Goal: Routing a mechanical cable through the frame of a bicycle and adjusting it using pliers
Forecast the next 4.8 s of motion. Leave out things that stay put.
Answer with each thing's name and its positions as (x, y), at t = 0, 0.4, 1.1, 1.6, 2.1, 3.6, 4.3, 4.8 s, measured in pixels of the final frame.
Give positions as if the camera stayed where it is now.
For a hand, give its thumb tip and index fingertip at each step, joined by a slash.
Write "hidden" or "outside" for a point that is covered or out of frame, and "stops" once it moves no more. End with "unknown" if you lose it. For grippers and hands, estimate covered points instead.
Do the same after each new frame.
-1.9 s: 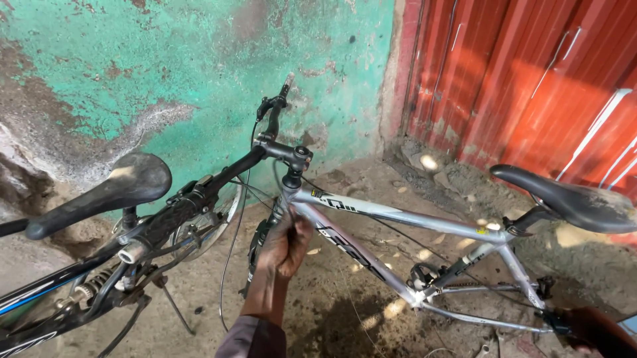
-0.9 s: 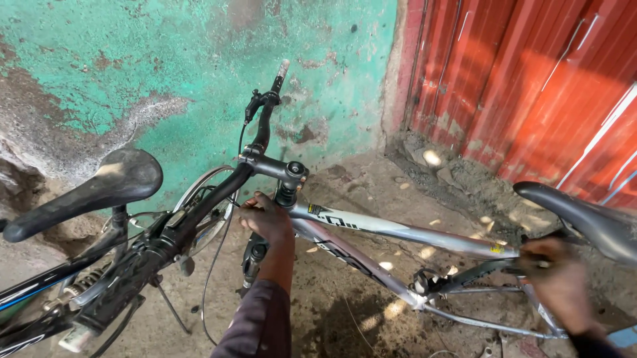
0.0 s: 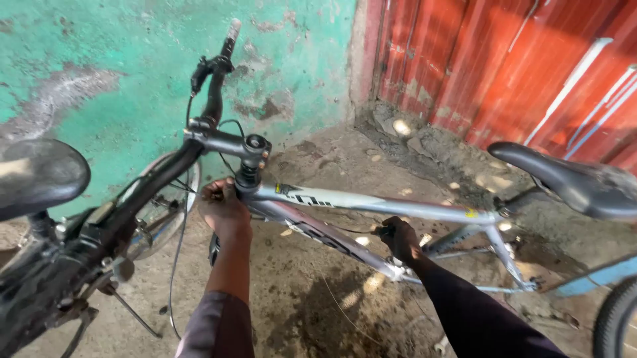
black brake cable with caliper: (333, 226) (293, 219) (301, 181) (361, 181) (368, 149) (353, 92) (288, 160) (282, 166)
left hand: (224, 179)/(222, 182) (229, 181)/(221, 186) (225, 179)/(225, 176) (218, 191)/(215, 178) (212, 188)/(214, 176) (351, 189)/(333, 165) (330, 172)/(339, 184) (319, 169)/(333, 179)
right hand: (375, 238)/(380, 224) (314, 253)/(317, 258) (317, 179)/(330, 175) (414, 192)/(420, 192) (440, 149)/(441, 151) (365, 117)/(362, 119) (375, 210)/(359, 199) (362, 208)/(362, 212)

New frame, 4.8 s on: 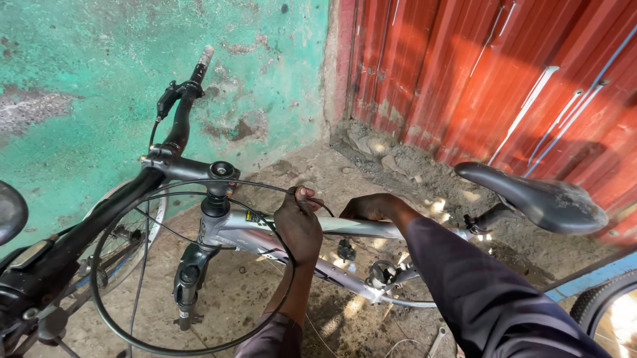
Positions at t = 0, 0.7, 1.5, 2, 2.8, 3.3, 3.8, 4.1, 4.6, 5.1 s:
black brake cable with caliper: (264, 185) (357, 116) (359, 156) (314, 191) (300, 193) (348, 185) (348, 198) (347, 205) stops
left hand: (301, 188)/(315, 197) (323, 199)/(306, 184) (293, 189)/(308, 184) (293, 190)/(310, 201) (195, 188)/(195, 176) (214, 183)/(210, 173) (221, 187)/(223, 183) (209, 195)/(207, 190) (211, 194)/(206, 187) (169, 211)/(180, 218)
right hand: (346, 224)/(346, 228) (374, 130)/(375, 122) (409, 165)/(406, 162) (324, 197)/(321, 194) (321, 195)/(313, 194) (246, 190)/(250, 191) (264, 199)/(267, 203) (273, 188)/(271, 196) (268, 183)/(285, 204) (269, 177)/(285, 204)

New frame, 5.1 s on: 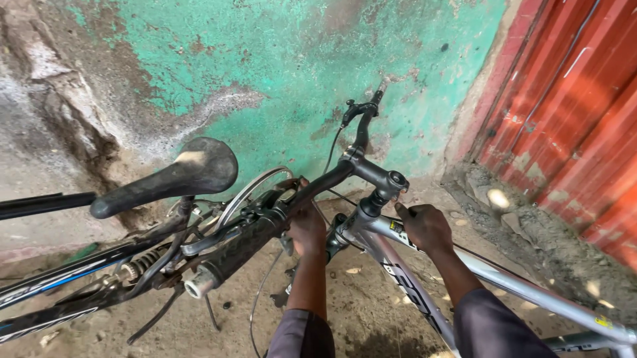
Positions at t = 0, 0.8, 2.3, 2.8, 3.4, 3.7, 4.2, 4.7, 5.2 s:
silver bicycle frame: (493, 272) (486, 281) (479, 278) (482, 278) (487, 280) (483, 281) (495, 283) (546, 300) (502, 294)
black brake cable with caliper: (473, 254) (465, 249) (462, 246) (468, 248) (495, 265) (456, 259) (557, 301) hidden hidden
left hand: (304, 204)/(305, 212) (271, 242)/(284, 203) (288, 226)/(285, 214) (297, 245)/(282, 218) (429, 250)/(414, 230) (440, 277)/(428, 249) (455, 282)/(445, 260) (462, 278)/(433, 274) (411, 279)/(398, 263)
right hand: (401, 202)/(408, 232) (401, 222)/(406, 238) (400, 219)/(406, 236) (401, 218)/(406, 232) (416, 233)/(409, 232) (470, 267)/(472, 271) (479, 283)/(484, 274) (481, 297)/(492, 276) outside

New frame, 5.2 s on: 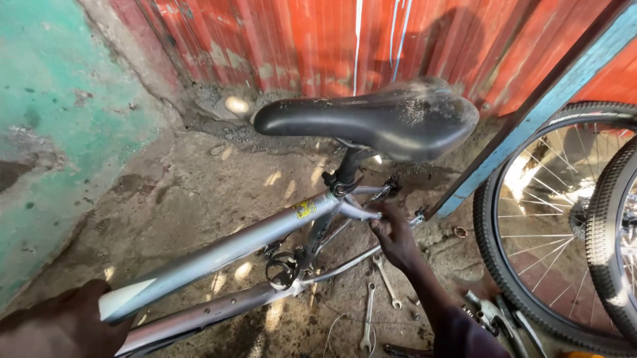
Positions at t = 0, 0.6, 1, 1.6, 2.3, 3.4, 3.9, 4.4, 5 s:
silver bicycle frame: (214, 257) (214, 256) (179, 274) (166, 296) (164, 282) (162, 289) (170, 281) (167, 281) (172, 279)
black brake cable with caliper: hidden hidden hidden hidden (134, 305) (142, 313) (154, 302) (139, 307) (145, 302)
left hand: (132, 324)/(115, 312) (104, 331)/(103, 307) (87, 331)/(79, 312) (108, 313)/(104, 310) (39, 355)/outside (64, 337)/(42, 337) (45, 345)/(38, 340) (57, 341)/(45, 347) (56, 347)/(53, 356)
right hand: (372, 222)/(369, 209) (367, 224)/(371, 224) (377, 232)/(381, 214) (167, 337)/(137, 283) (177, 291)/(167, 264) (144, 340)/(152, 339) (239, 253)/(198, 272) (231, 245)/(201, 274) (236, 238)/(205, 275)

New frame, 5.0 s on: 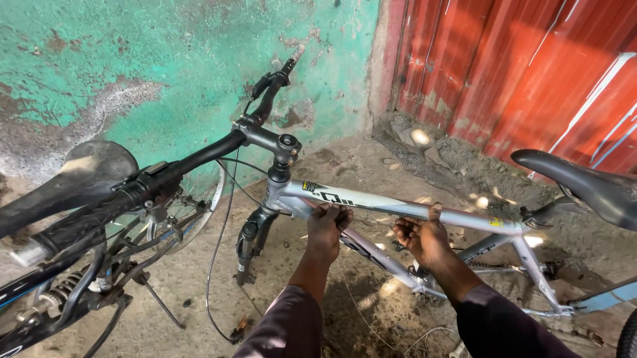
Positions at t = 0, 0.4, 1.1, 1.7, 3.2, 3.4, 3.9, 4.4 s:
black brake cable with caliper: (378, 211) (375, 211) (365, 211) (363, 210) (385, 194) (407, 182) (389, 147) (401, 152)
left hand: (335, 205)/(332, 208) (332, 204)/(329, 203) (325, 204)/(331, 198) (328, 205)/(337, 203) (316, 201)/(322, 197) (316, 203)/(321, 195) (325, 207)/(333, 202) (322, 198)/(328, 201)
right hand: (444, 206)/(407, 219) (443, 207)/(405, 219) (373, 202)/(372, 198) (358, 238)/(376, 210) (401, 195)/(412, 204) (443, 183)/(445, 186) (438, 139)/(426, 145) (482, 137)/(465, 158)

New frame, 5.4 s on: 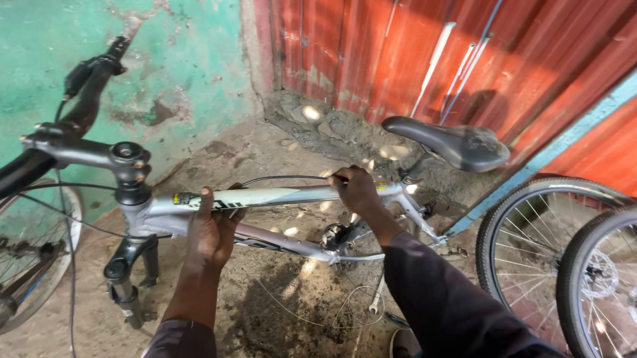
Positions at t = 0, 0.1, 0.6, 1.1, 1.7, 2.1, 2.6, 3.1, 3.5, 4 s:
black brake cable with caliper: (289, 177) (288, 178) (299, 181) (300, 180) (296, 181) (290, 202) (293, 204) (285, 202) (289, 203) (292, 201)
left hand: (206, 192)/(219, 194) (205, 193)/(215, 194) (206, 193)/(213, 193) (204, 188)/(214, 194) (195, 187)/(215, 189) (200, 189)/(216, 195) (212, 200)/(217, 204) (214, 211)/(216, 214) (214, 210)/(217, 210) (217, 204)/(218, 205)
right hand: (332, 180)/(332, 179) (335, 180)/(338, 176) (384, 190)/(369, 195) (405, 190)/(379, 190) (383, 189)/(369, 182) (364, 201)/(359, 199) (391, 187)/(374, 192) (385, 183)/(373, 190) (384, 183)/(371, 194) (382, 187)/(368, 192)

